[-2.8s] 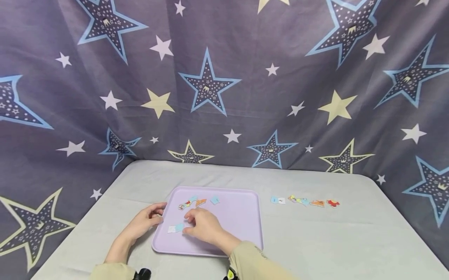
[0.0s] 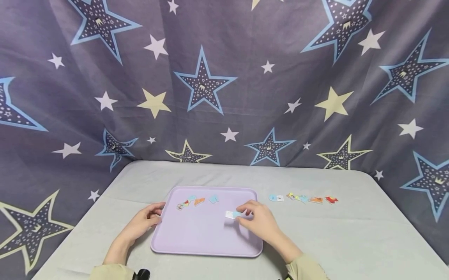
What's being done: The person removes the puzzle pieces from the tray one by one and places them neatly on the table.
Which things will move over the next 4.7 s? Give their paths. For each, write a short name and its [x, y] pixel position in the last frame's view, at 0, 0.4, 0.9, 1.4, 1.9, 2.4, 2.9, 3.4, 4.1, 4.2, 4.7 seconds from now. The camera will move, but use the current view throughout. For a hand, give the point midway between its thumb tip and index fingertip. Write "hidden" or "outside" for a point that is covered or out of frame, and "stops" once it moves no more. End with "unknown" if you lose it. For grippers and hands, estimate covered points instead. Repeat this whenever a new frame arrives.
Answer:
white and light blue puzzle piece: [234, 215] [256, 211] [275, 208] [278, 209] stops
right hand: [232, 214] [254, 210] [273, 207] [277, 207] [277, 208] [267, 204] [243, 199] [222, 198] [210, 200] stops

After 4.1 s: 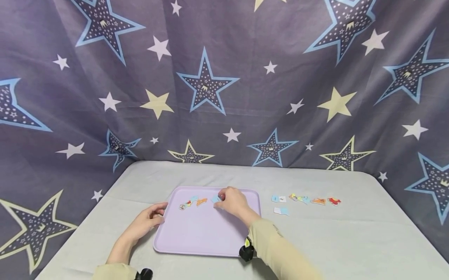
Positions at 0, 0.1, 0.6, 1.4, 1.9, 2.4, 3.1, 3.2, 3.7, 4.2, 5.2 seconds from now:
small light blue puzzle piece: [215, 200] [215, 200] [214, 201] [217, 200] [228, 197] [242, 197] [262, 198] [267, 198] [287, 201] [295, 208] [293, 210]
right hand: [213, 201] [212, 200] [209, 200] [214, 200] [223, 197] [238, 197] [257, 197] [261, 197] [282, 201] [290, 207] [288, 207]

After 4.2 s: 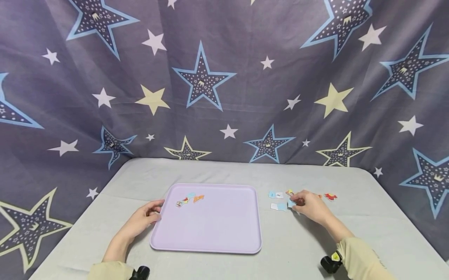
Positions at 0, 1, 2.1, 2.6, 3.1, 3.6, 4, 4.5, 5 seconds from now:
right hand: [286, 203] [284, 203] [233, 193] [213, 194] [201, 195] [196, 197] [196, 200] [200, 198] [205, 198]

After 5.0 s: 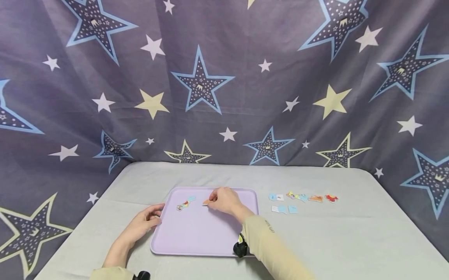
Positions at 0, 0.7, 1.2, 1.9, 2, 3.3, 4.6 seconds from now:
orange puzzle piece: [206, 203] [220, 198] [234, 202] [261, 204] [266, 206] [302, 210] hidden
right hand: [205, 201] [218, 198] [231, 201] [257, 203] [262, 204] [298, 209] [286, 203]

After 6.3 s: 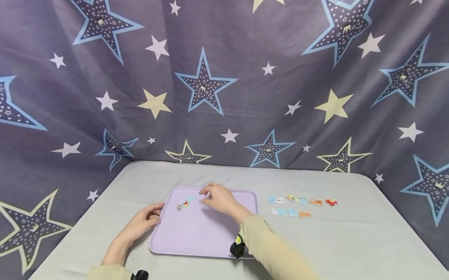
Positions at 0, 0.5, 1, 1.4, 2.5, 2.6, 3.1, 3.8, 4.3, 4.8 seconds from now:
long multicolored cartoon puzzle piece: [185, 203] [185, 204] [185, 204] [185, 205] [196, 205] [198, 204] [207, 205] [232, 205] [257, 206] [279, 205]
right hand: [197, 197] [188, 199] [187, 201] [188, 201] [200, 200] [201, 201] [210, 200] [234, 202] [258, 202] [280, 203]

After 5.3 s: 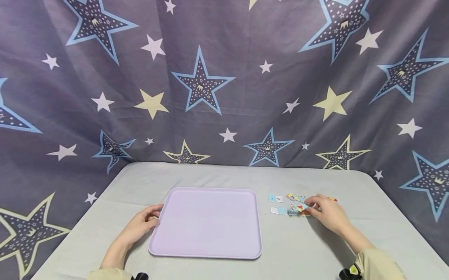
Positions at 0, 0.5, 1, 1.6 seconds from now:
long multicolored cartoon puzzle piece: [300, 208] [315, 210] [322, 212] [323, 212]
right hand: [300, 205] [316, 209] [324, 210] [324, 211]

